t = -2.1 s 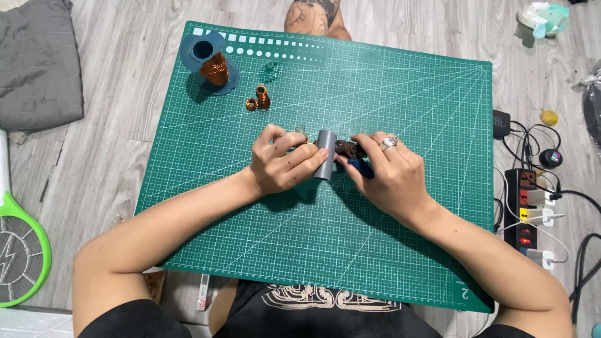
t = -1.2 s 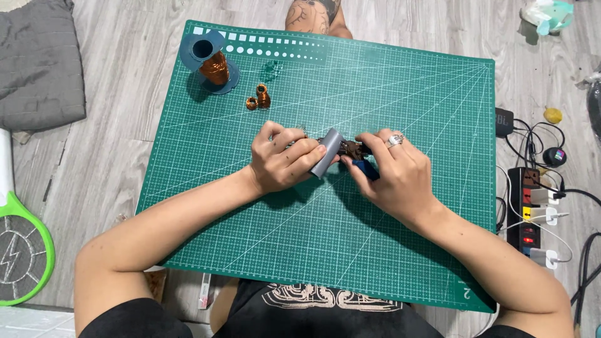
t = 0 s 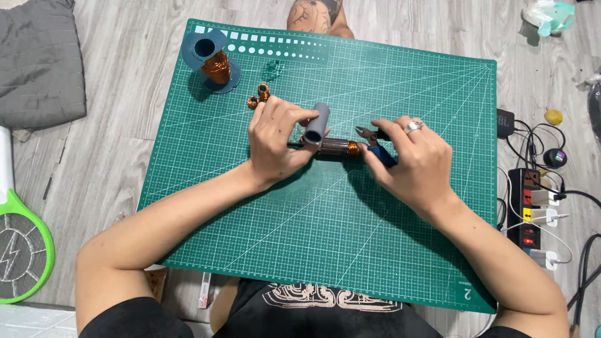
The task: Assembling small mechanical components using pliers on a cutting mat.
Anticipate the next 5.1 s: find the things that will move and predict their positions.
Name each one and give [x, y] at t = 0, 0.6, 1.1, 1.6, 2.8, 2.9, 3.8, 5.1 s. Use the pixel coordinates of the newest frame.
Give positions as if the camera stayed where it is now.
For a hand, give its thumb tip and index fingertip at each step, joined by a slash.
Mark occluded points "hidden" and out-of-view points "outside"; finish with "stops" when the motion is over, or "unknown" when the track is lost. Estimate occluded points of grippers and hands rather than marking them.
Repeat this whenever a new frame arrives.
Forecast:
gray plastic tube: [317, 123] [330, 132] [329, 132] [332, 133] [329, 132] [329, 133] [331, 137] [326, 133]
left hand: [326, 130]/[311, 113] [329, 146]/[335, 114] [328, 144]/[334, 115] [330, 145]/[337, 118] [327, 144]/[333, 117] [328, 143]/[333, 118] [334, 152]/[332, 119] [332, 144]/[325, 119]
right hand: [365, 148]/[375, 124] [357, 151]/[370, 113] [354, 150]/[363, 122] [355, 151]/[360, 129] [357, 152]/[357, 133] [359, 149]/[359, 131] [359, 145]/[361, 140] [361, 140]/[366, 127]

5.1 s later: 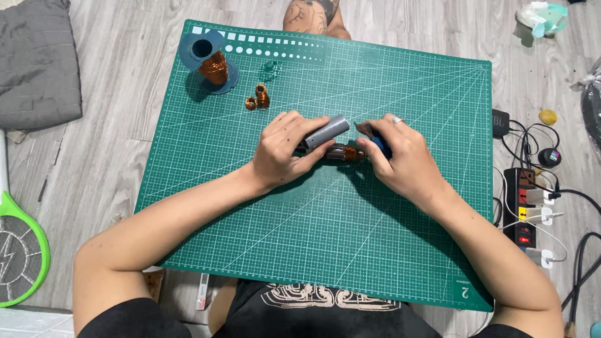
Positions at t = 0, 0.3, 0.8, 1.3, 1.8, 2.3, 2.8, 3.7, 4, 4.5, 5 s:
gray plastic tube: [326, 133] [323, 129] [315, 119] [317, 121] [317, 121] [317, 121] [318, 122] [309, 115] stops
blue-handled cutting pliers: [377, 138] [374, 139] [377, 138] [374, 134] [377, 144] [374, 150] [373, 150] [386, 126] [382, 130] [380, 129] [375, 132]
left hand: [331, 144]/[324, 119] [329, 138]/[323, 115] [322, 130]/[312, 108] [323, 130]/[315, 109] [323, 130]/[316, 111] [324, 131]/[316, 111] [325, 131]/[317, 111] [311, 121]/[311, 106] [291, 96]/[293, 91] [297, 149]/[312, 137] [303, 137]/[310, 129]
right hand: [360, 140]/[365, 127] [360, 146]/[379, 121] [381, 140]/[390, 137] [389, 135]/[392, 138] [385, 146]/[390, 143] [373, 145]/[389, 151] [378, 145]/[393, 152] [380, 138]/[399, 133] [378, 143]/[396, 136] [375, 140]/[395, 136] [367, 140]/[386, 123]

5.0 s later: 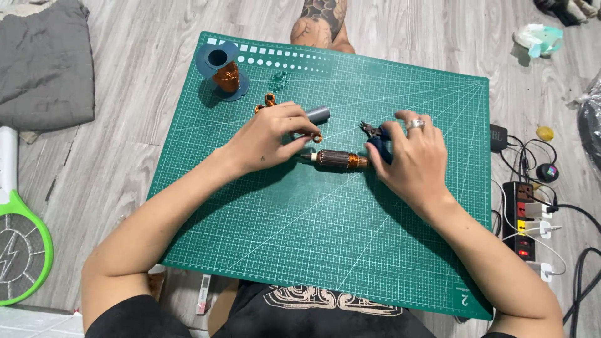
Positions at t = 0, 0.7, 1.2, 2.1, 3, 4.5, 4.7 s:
blue-handled cutting pliers: [378, 138] [384, 140] [384, 140] [384, 140] [386, 135] [351, 169] [353, 168]
small copper wire coil: [317, 138] [348, 159] [364, 149] [368, 139] [335, 125] [345, 141] [344, 135]
left hand: [309, 141]/[316, 134] [346, 169]/[350, 137] [324, 139]/[327, 136] [324, 135]/[325, 132] [317, 122]/[319, 102] [327, 141]/[331, 132] [325, 136]/[327, 126]
right hand: [370, 146]/[389, 130] [348, 168]/[352, 155] [360, 160]/[366, 149] [366, 145]/[368, 133] [395, 146]/[398, 132] [364, 158]/[341, 169] [366, 158]/[344, 173]

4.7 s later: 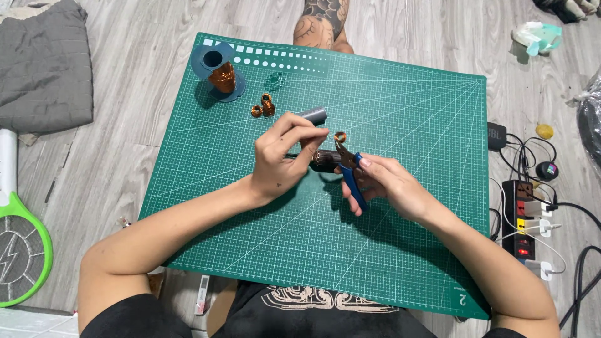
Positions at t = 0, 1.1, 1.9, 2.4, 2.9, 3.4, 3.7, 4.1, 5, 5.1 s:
blue-handled cutting pliers: [350, 170] [361, 167] [387, 137] stops
thin piece of copper wire: hidden [325, 129] [325, 155] hidden hidden hidden hidden [342, 153] [345, 163] [342, 158]
left hand: [321, 138]/[324, 129] [320, 130]/[323, 124] [313, 156]/[342, 129] [325, 173]/[350, 143] [331, 182]/[353, 152] [335, 179]/[349, 146] [332, 157]/[344, 142] [330, 150]/[339, 140] [334, 166]/[343, 161] [331, 157]/[335, 151]
right hand: [364, 160]/[342, 175] [368, 149]/[347, 168] [381, 144]/[393, 121] [366, 148]/[361, 140] [368, 142]/[369, 134] [366, 146]/[365, 139] [361, 156]/[359, 147] [349, 168]/[349, 160] [353, 166]/[351, 158] [357, 160]/[356, 155]

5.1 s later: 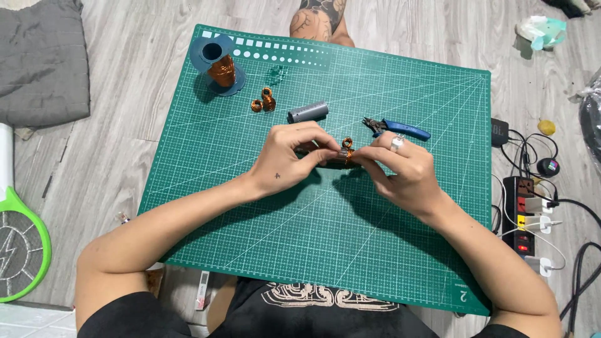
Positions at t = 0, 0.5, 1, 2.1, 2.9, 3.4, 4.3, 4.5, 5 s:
thin piece of copper wire: [344, 155] [349, 165] [333, 157] [348, 160] [350, 174] [347, 170] [358, 167] [348, 170] [346, 163]
left hand: [332, 153]/[337, 147] [340, 174]/[344, 169] [331, 144]/[329, 145] [338, 160]/[342, 160] [347, 187]/[350, 171] [340, 183]/[343, 175] [341, 181]/[356, 172] [333, 182]/[346, 173] [329, 180]/[338, 164]
right hand: [358, 157]/[357, 151] [356, 164]/[355, 157] [340, 179]/[336, 173] [359, 167]/[355, 154] [352, 175]/[351, 165] [355, 165]/[358, 159] [355, 163]/[364, 157] [355, 166]/[363, 160] [355, 166]/[353, 154]

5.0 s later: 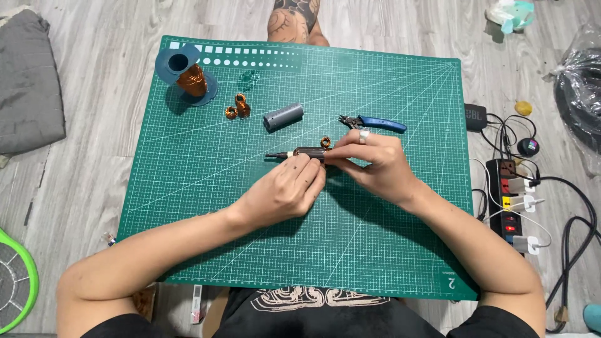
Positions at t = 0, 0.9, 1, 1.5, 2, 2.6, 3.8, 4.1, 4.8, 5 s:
thin piece of copper wire: [324, 162] [325, 183] [325, 182] [323, 172] [311, 162] [321, 166] [324, 167] [324, 164] [318, 163] [318, 165]
left hand: [308, 181]/[315, 164] [316, 211]/[324, 198] [315, 212]/[324, 199] [311, 183]/[326, 177] [301, 158]/[305, 151] [320, 175]/[319, 153] [317, 172]/[320, 160] [320, 173]/[323, 158] [310, 160]/[315, 153] [312, 168]/[317, 161]
right hand: [333, 165]/[329, 153] [330, 185]/[327, 178] [330, 183]/[328, 178] [330, 175]/[323, 169] [331, 175]/[318, 159] [327, 164]/[327, 157] [332, 168]/[329, 161] [334, 163]/[335, 153] [325, 170]/[326, 163] [327, 172]/[326, 167]

